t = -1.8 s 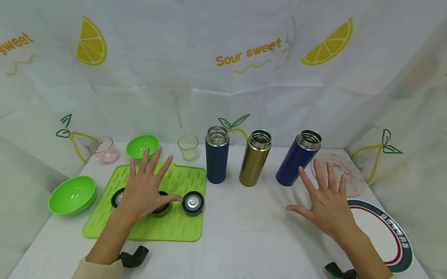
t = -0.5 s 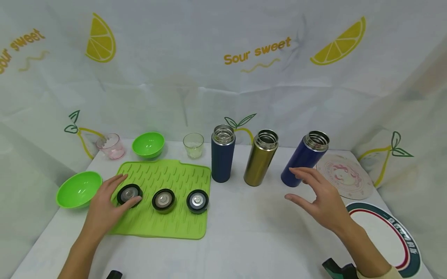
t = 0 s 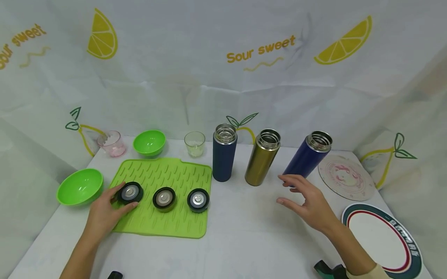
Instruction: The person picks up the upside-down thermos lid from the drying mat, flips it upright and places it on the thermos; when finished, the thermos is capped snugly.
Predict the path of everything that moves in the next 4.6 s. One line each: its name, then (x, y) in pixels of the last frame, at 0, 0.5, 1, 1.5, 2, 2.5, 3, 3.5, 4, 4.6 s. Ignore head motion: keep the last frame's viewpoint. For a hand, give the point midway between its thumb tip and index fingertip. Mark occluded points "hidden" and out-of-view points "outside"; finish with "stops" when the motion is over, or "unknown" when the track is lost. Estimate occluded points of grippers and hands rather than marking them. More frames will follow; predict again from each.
navy blue thermos lid: (131, 193) (132, 189) (167, 172) (220, 179) (247, 174) stops
left hand: (134, 195) (137, 191) (171, 175) (223, 182) (249, 177) (249, 179) (247, 177) (245, 173) (246, 176) (249, 176)
right hand: (284, 188) (279, 189) (274, 185) (271, 182) (263, 176) (258, 181) (259, 182) (258, 182) (261, 178) (260, 178)

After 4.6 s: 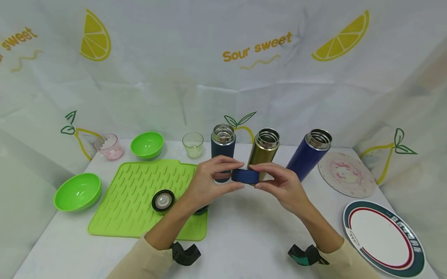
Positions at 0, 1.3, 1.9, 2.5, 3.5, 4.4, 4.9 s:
navy blue thermos lid: (245, 176) (244, 179) (223, 179) (202, 172) (189, 163) (195, 138) (201, 144)
navy blue thermos: (223, 153) (223, 153) (223, 153) (223, 153) (222, 156) (220, 167) (220, 168)
left hand: (249, 176) (249, 188) (229, 189) (207, 182) (194, 171) (197, 145) (203, 149)
right hand: (260, 179) (259, 186) (251, 167) (233, 153) (229, 154) (227, 164) (224, 164)

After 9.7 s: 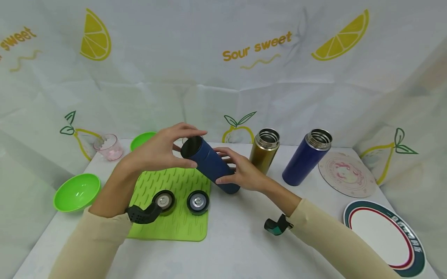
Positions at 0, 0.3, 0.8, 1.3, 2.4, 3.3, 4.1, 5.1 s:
navy blue thermos lid: (195, 148) (194, 148) (194, 151) (195, 150) (219, 131) (223, 132) stops
navy blue thermos: (217, 169) (216, 169) (216, 170) (215, 170) (220, 158) (223, 154) stops
gold thermos lid: (164, 201) (164, 201) (164, 201) (164, 201) (164, 201) (165, 196) (213, 185) (241, 179)
left hand: (205, 150) (207, 149) (204, 156) (204, 150) (174, 193) (173, 198) (217, 187) (245, 180)
right hand: (219, 165) (218, 165) (218, 166) (219, 164) (227, 152) (232, 157) (255, 173) (255, 180)

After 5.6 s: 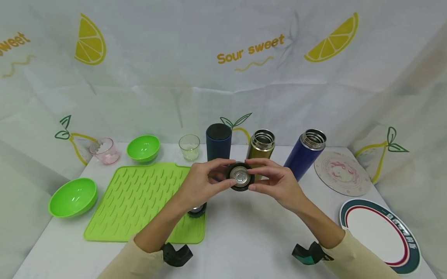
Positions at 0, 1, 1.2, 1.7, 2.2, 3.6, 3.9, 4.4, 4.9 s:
gold thermos lid: (240, 177) (239, 176) (239, 177) (240, 176) (241, 176) (225, 180) (226, 179) (225, 177) (235, 172)
gold thermos: (259, 154) (259, 154) (259, 154) (259, 154) (259, 154) (258, 160) (258, 159) (257, 163) (265, 183)
left hand: (241, 174) (239, 177) (239, 176) (242, 178) (241, 183) (230, 189) (230, 188) (229, 185) (236, 182)
right hand: (254, 182) (253, 176) (251, 179) (252, 182) (252, 184) (266, 160) (266, 160) (265, 162) (269, 181)

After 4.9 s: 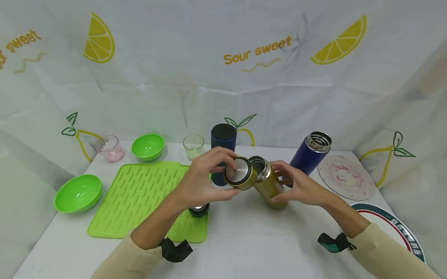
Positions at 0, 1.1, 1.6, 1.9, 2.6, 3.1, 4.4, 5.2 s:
gold thermos lid: (240, 173) (244, 180) (244, 180) (243, 183) (244, 181) stops
gold thermos: (269, 184) (268, 194) stops
left hand: (241, 182) (256, 185) (256, 185) (254, 188) (257, 186) (257, 184) stops
right hand: (273, 183) (269, 191) stops

